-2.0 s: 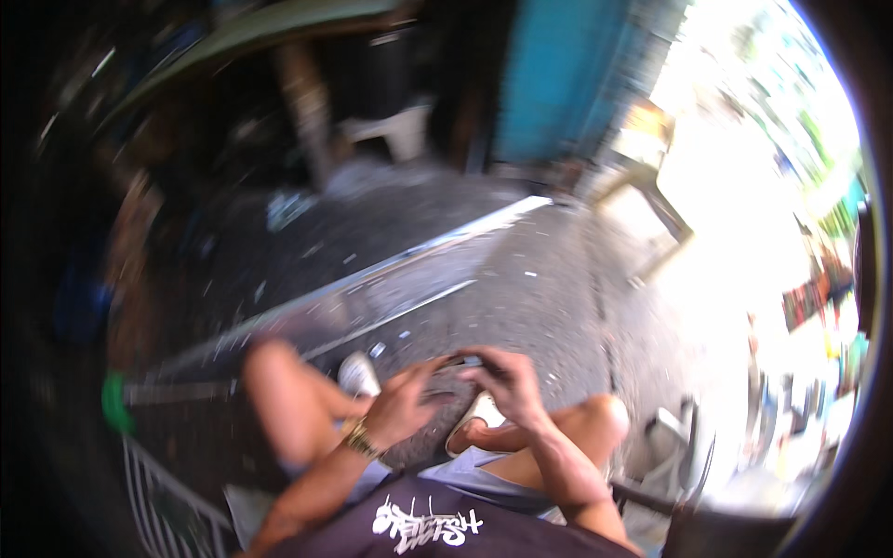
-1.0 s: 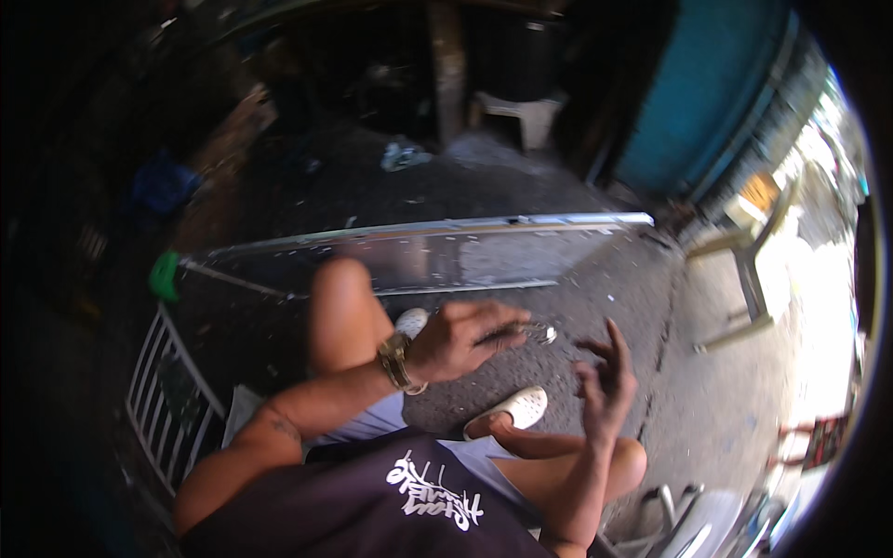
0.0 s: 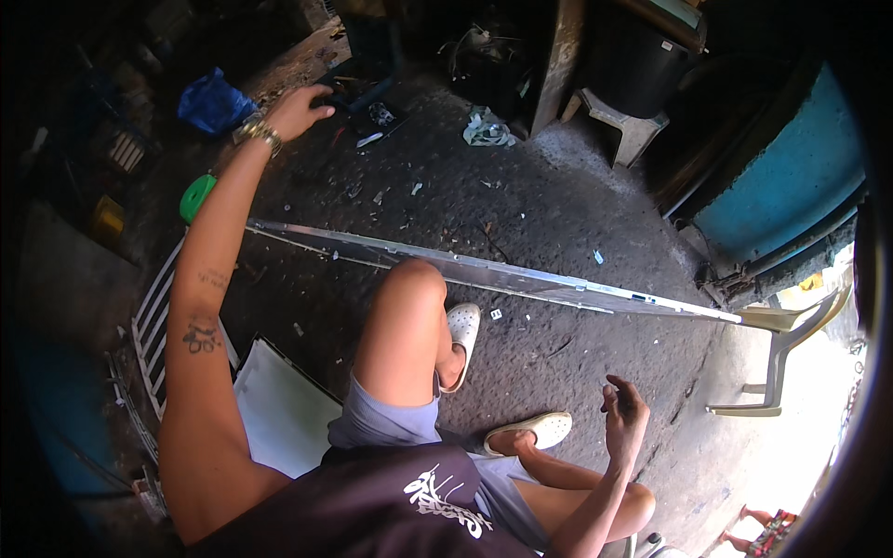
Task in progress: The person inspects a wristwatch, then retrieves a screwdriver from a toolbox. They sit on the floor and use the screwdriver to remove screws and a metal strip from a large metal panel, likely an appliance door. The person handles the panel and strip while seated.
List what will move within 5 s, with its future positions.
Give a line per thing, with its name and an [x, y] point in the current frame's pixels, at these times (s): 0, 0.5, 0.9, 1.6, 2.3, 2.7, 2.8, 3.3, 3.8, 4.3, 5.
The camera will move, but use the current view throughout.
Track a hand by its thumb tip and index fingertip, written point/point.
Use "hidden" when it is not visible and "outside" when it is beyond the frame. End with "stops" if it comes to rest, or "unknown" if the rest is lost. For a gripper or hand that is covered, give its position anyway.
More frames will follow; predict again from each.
large silver metal panel: [486, 278] [504, 279] [510, 202] [488, 205] [482, 198] [483, 195] [488, 192] [491, 197] [492, 192] [500, 204] [502, 212]
left hand: [331, 112]/[330, 91] [374, 252]/[371, 217] [421, 120]/[403, 87] [424, 106]/[405, 71] [433, 117]/[412, 79] [433, 117]/[410, 80] [431, 116]/[409, 78] [423, 110]/[400, 74] [426, 110]/[399, 76] [423, 123]/[397, 85] [435, 140]/[411, 108]
right hand: [608, 387]/[611, 382] [520, 447]/[527, 445] [551, 395]/[563, 388] [531, 411]/[540, 407] [532, 410]/[541, 406] [532, 410]/[541, 407] [531, 410]/[540, 406] [527, 405]/[536, 402] [541, 403]/[537, 403] [537, 398]/[546, 394] [541, 395]/[549, 392]

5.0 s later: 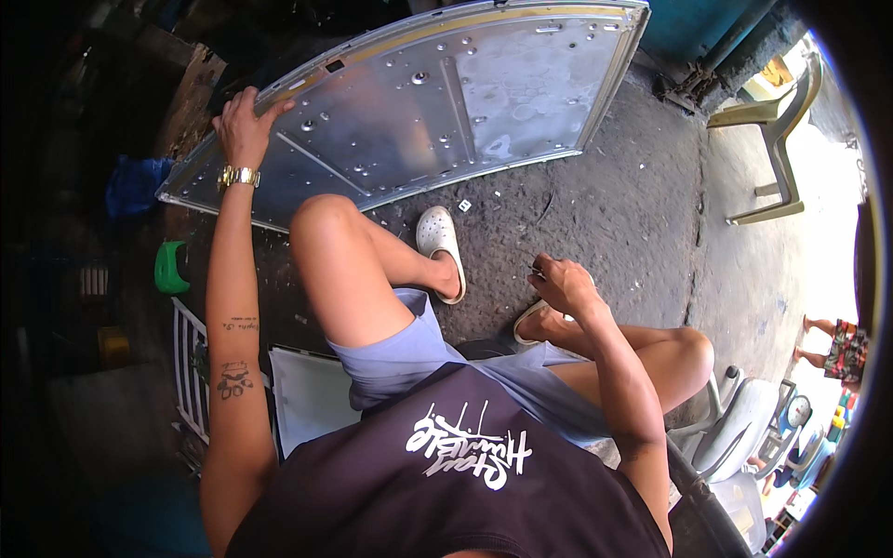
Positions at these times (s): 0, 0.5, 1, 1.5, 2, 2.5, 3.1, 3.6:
left hand: [290, 103]/[255, 93] [293, 95]/[256, 87] [293, 94]/[258, 85] [288, 94]/[255, 87] [277, 95]/[242, 85] stops

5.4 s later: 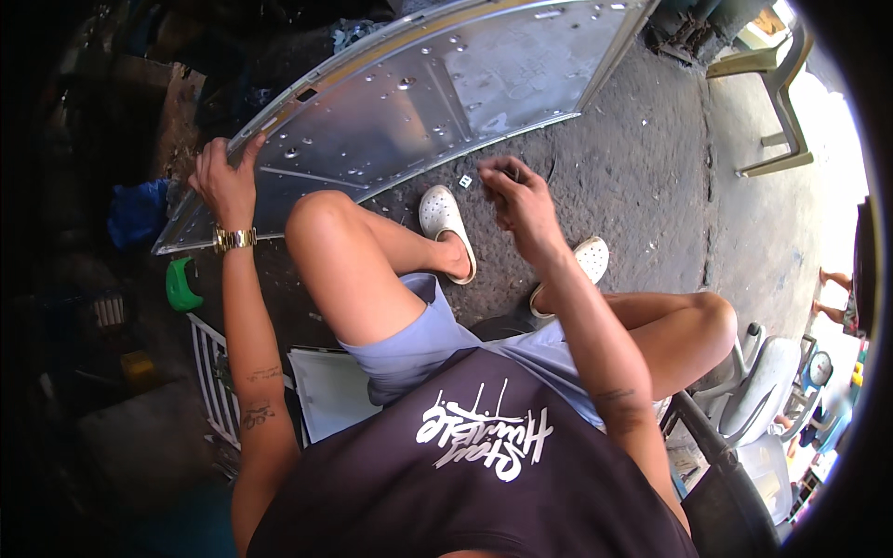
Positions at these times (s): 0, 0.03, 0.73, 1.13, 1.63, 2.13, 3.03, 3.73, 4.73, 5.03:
large silver metal panel: [391, 114] [392, 113] [378, 144] [397, 158] [397, 165] [355, 169] [365, 88] [347, 78] [303, 103] [194, 104]
left hand: [261, 135]/[228, 143] [262, 138]/[230, 147] [274, 203]/[255, 211] [274, 232]/[252, 226] [273, 248]/[252, 232] [270, 251]/[257, 232] [275, 29]/[250, 36] [275, 34]/[248, 36] [288, 112]/[291, 125] [191, 99]/[196, 108]
right hand: [491, 178]/[485, 174] [479, 167]/[472, 165] [465, 158]/[443, 170] [506, 193]/[474, 206] [510, 194]/[482, 202] [503, 160]/[478, 164] [544, 154]/[534, 139] outside [623, 101]/[636, 113] [745, 151]/[739, 159]

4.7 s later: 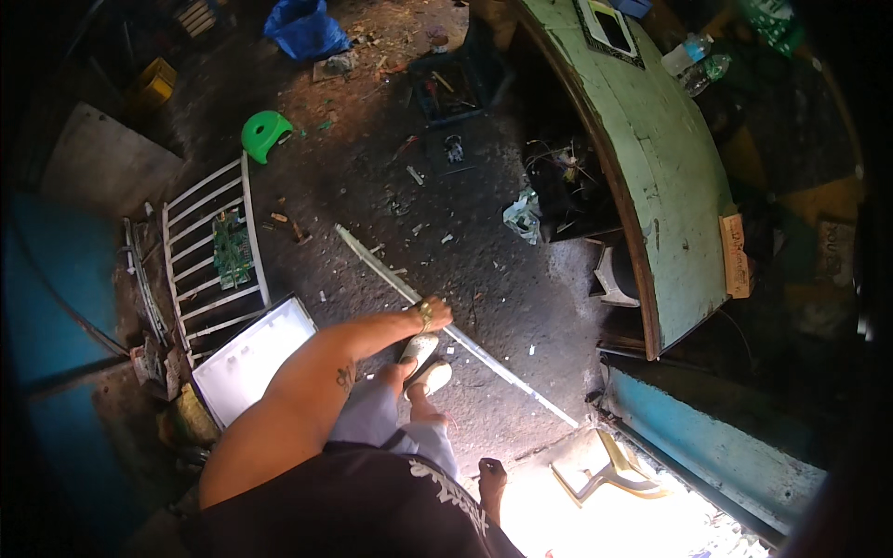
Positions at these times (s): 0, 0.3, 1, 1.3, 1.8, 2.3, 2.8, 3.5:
large silver metal panel: [449, 328] [430, 270] [304, 72] [247, 32] [199, 25] [168, 14] [167, 5] outside
left hand: [442, 321]/[436, 321] [433, 270]/[427, 270] [306, 62]/[309, 62] [221, 33]/[229, 30] [167, 35]/[167, 34] [136, 28]/[134, 31] [124, 34]/[120, 37] [142, 62]/[137, 66]
right hand: [480, 463]/[483, 462] [494, 485]/[492, 484] [390, 310]/[388, 310] [437, 212]/[435, 215] [384, 86]/[382, 91] [339, 7]/[346, 8] outside unknown

